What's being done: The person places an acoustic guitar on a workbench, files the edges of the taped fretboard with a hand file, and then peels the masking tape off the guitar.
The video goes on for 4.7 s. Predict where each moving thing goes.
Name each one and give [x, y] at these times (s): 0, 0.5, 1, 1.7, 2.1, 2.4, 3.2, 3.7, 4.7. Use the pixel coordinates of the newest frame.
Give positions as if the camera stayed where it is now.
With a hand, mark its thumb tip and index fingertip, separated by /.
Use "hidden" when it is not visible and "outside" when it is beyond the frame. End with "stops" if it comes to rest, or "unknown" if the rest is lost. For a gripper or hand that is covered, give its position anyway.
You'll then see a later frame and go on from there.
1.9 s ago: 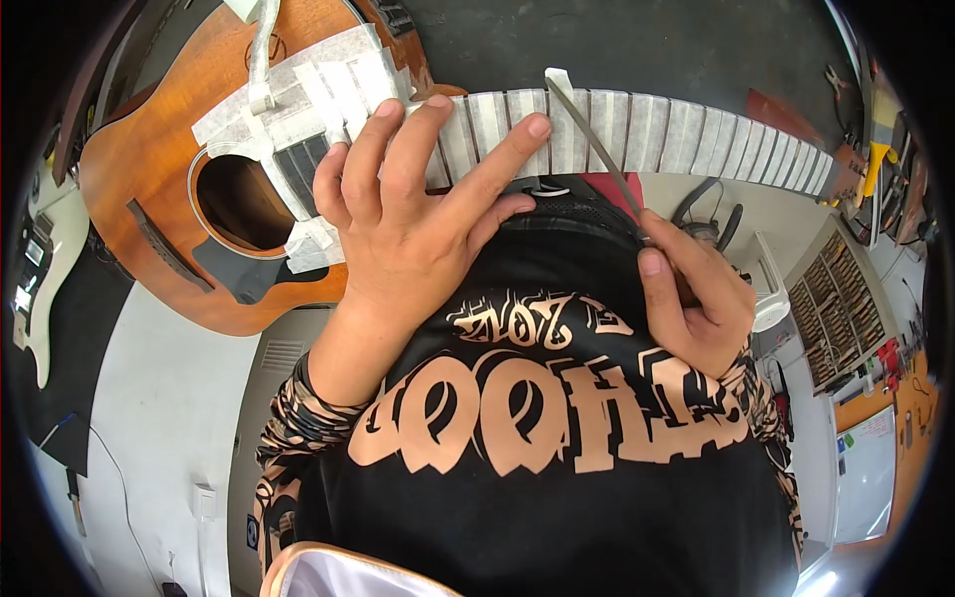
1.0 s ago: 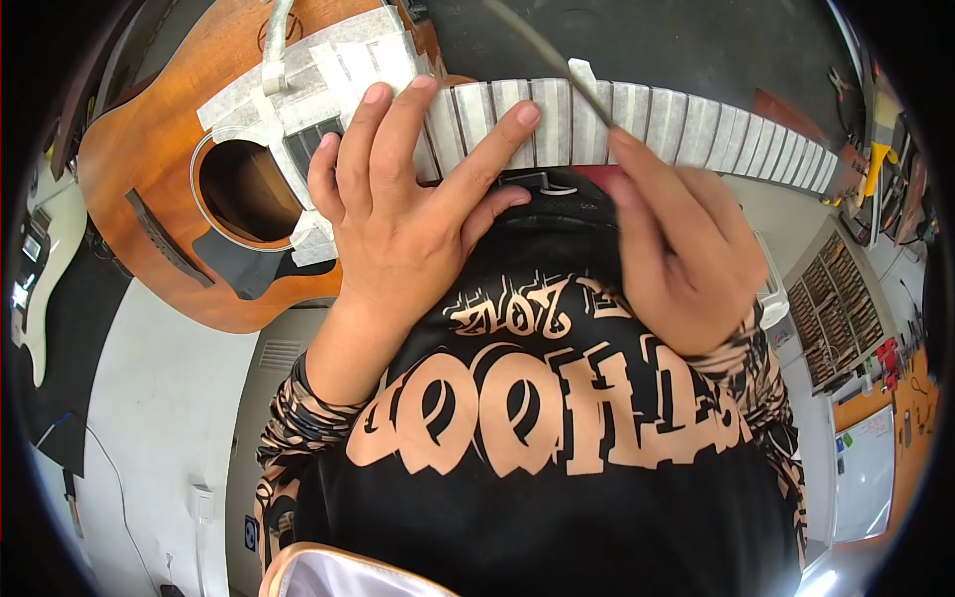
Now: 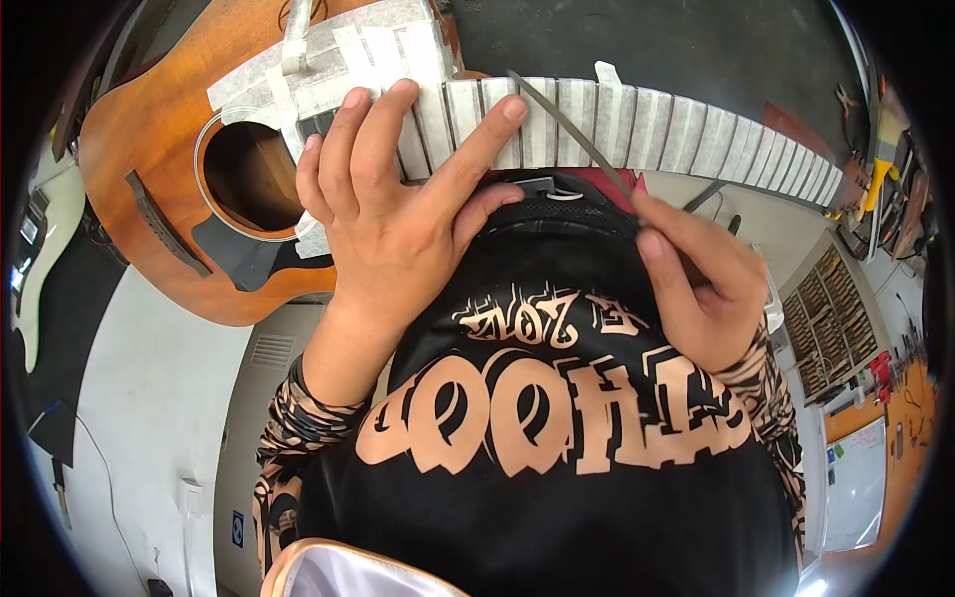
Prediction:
wood-handled metal file: [624, 188] [629, 199] [642, 216] [600, 194] [614, 215] [568, 189] [561, 166] [505, 150] [515, 188]
left hand: [508, 193]/[500, 114] [512, 187]/[504, 111] [496, 191]/[485, 117] [492, 192]/[475, 121] [483, 197]/[461, 122] [471, 200]/[441, 125] [472, 200]/[442, 125] [454, 204]/[418, 123] [443, 211]/[405, 128]
right hand: [647, 236]/[641, 192] [650, 242]/[642, 198] [656, 259]/[653, 215] [623, 247]/[614, 200] [624, 255]/[623, 208] [587, 237]/[578, 192] [587, 223]/[564, 179] [543, 202]/[518, 155] [538, 238]/[520, 190]

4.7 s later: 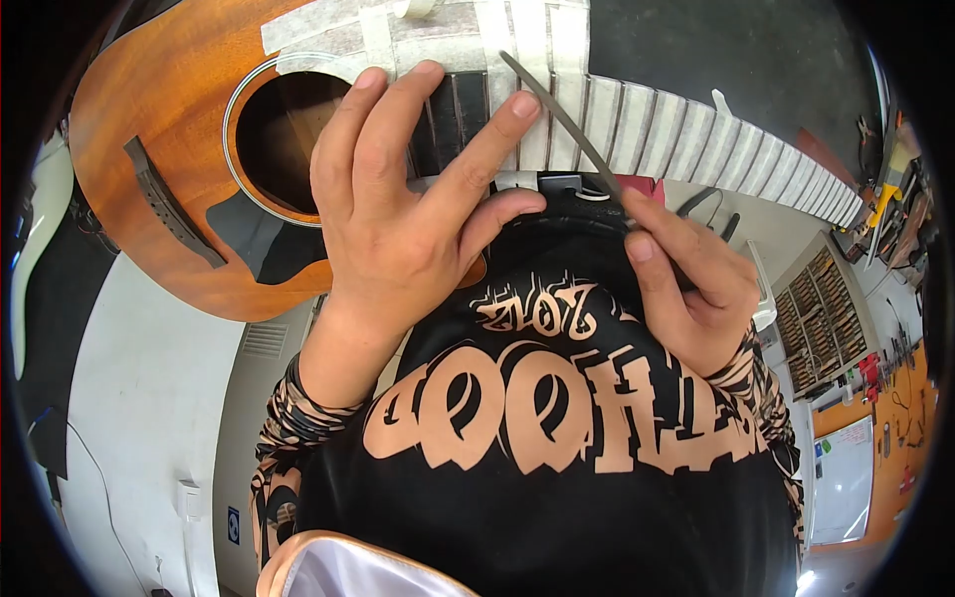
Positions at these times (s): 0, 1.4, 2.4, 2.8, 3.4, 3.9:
wood-handled metal file: [616, 188] [601, 203] [598, 155] [571, 185] [550, 156] [578, 208]
left hand: [534, 203]/[512, 107] [496, 193]/[467, 106] [503, 204]/[480, 109] [481, 204]/[453, 110] [475, 198]/[452, 109] [474, 203]/[445, 109]
right hand: [631, 240]/[629, 193] [617, 249]/[610, 207] [609, 205]/[596, 165] [588, 233]/[579, 187] [570, 209]/[556, 159] [593, 254]/[590, 215]

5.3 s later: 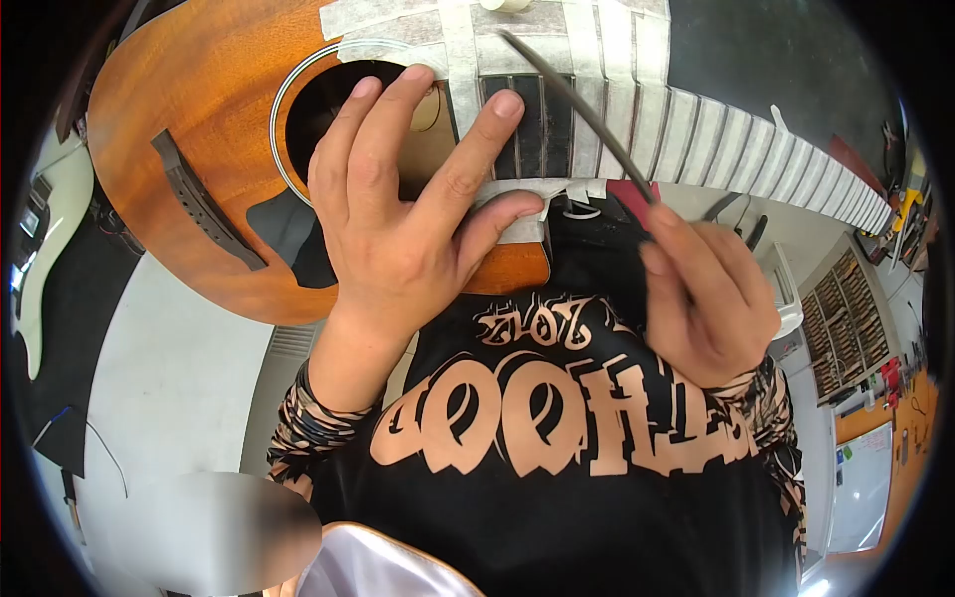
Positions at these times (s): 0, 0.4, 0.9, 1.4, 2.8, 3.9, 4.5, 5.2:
wood-handled metal file: [645, 191] [702, 234] [618, 258] [435, 253] [423, 220] [434, 258] [429, 224] [442, 239]
acoustic guitar with taped fretboard: [480, 131] [490, 131] [476, 137] [484, 125] [499, 124] [486, 126] [477, 121] hidden
left hand: [526, 203]/[497, 105] [542, 191]/[504, 76] [379, 166]/[404, 55] [405, 157]/[471, 84] [396, 93]/[455, 51] [403, 118]/[477, 73] [395, 149]/[473, 84] unknown
right hand: [651, 243]/[652, 204] [692, 287]/[705, 231] [589, 303]/[631, 247] [424, 280]/[451, 223] [391, 252]/[436, 181] [410, 283]/[462, 219] [396, 246]/[451, 183] [402, 259]/[458, 199]

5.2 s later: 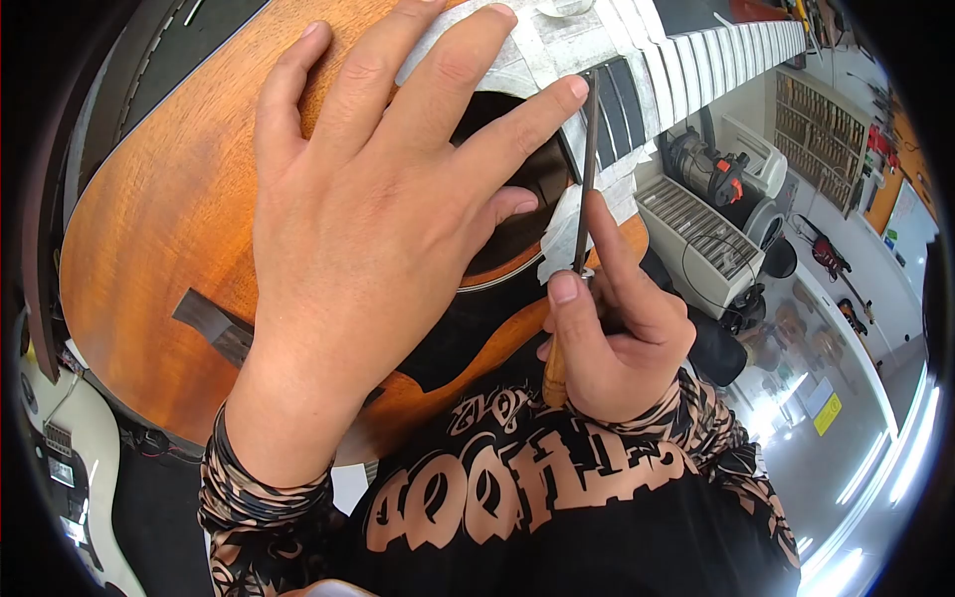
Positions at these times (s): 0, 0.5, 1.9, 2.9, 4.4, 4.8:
wood-handled metal file: [580, 248] [584, 217] [623, 207] [591, 232] [609, 219] [626, 206]
right hand: [550, 288]/[575, 206] [569, 244]/[583, 160] [597, 234]/[615, 152] [560, 261]/[587, 184] [573, 246]/[608, 169] [601, 234]/[620, 155]

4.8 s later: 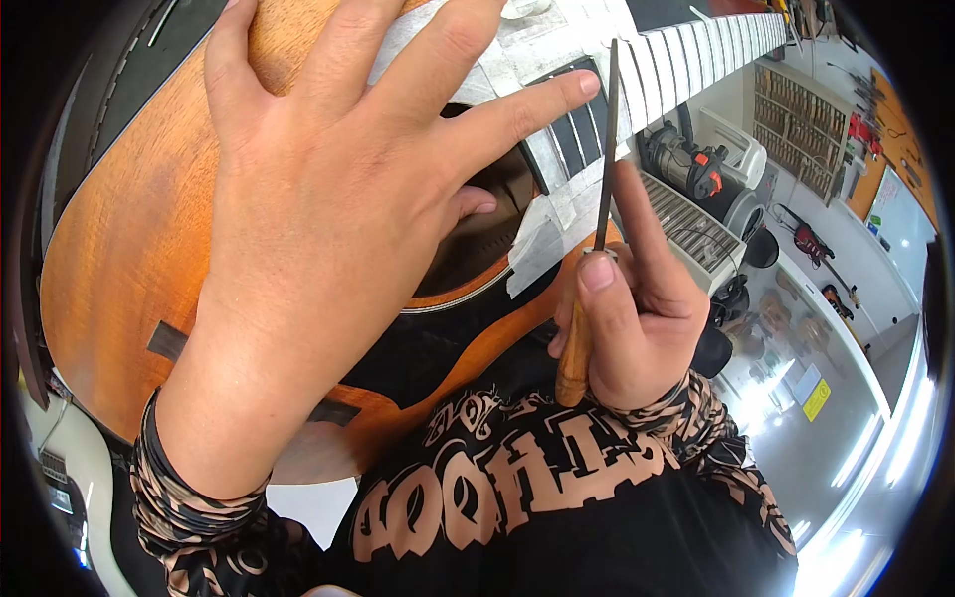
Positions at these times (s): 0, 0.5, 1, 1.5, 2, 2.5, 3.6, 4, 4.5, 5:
wood-handled metal file: [603, 224] [598, 194] [601, 184] [634, 222] [623, 205] [624, 215] [635, 187] [658, 177] [696, 150] [683, 190]
acoustic guitar with taped fretboard: [549, 137] [548, 137] [545, 129] [542, 129] [536, 131] [538, 132] [523, 120] [528, 115] [530, 112] [524, 130]
left hand: [501, 178]/[575, 106] [509, 171]/[577, 99] [508, 161]/[569, 88] [517, 156]/[575, 86] [531, 133]/[592, 74] [531, 136]/[581, 73] [557, 107]/[595, 52] [565, 105]/[598, 50] [565, 96]/[591, 41] unknown
right hand: [578, 254]/[597, 170] [569, 222]/[594, 146] [578, 208]/[595, 138] [605, 247]/[633, 176] [598, 235]/[619, 156] [597, 249]/[617, 174] [609, 218]/[625, 144] [640, 204]/[644, 135] [704, 156]/[675, 99] [668, 215]/[677, 152]

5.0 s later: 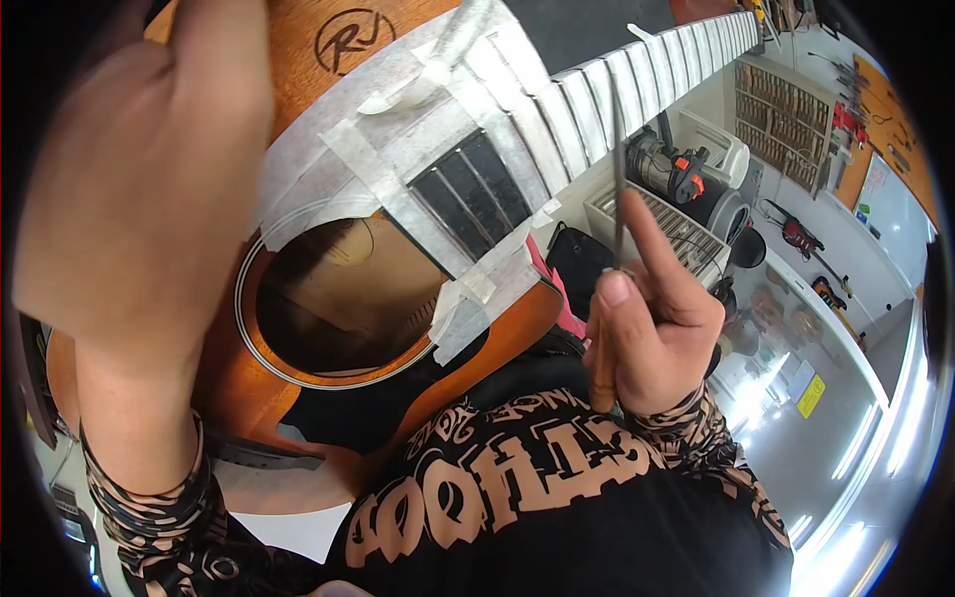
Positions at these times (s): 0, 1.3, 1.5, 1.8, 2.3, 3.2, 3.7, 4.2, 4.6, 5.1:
wood-handled metal file: [618, 251] [612, 237] [622, 239] [618, 244] [591, 238] [588, 206] [618, 230] [602, 194] [624, 208] [677, 167]
right hand: [597, 282]/[615, 207] [590, 276]/[602, 203] [602, 280]/[612, 204] [596, 285]/[611, 207] [570, 273]/[586, 192] [558, 237]/[578, 163] [596, 261]/[613, 186] [581, 226]/[598, 149] [611, 239]/[618, 163] [706, 151]/[649, 103]

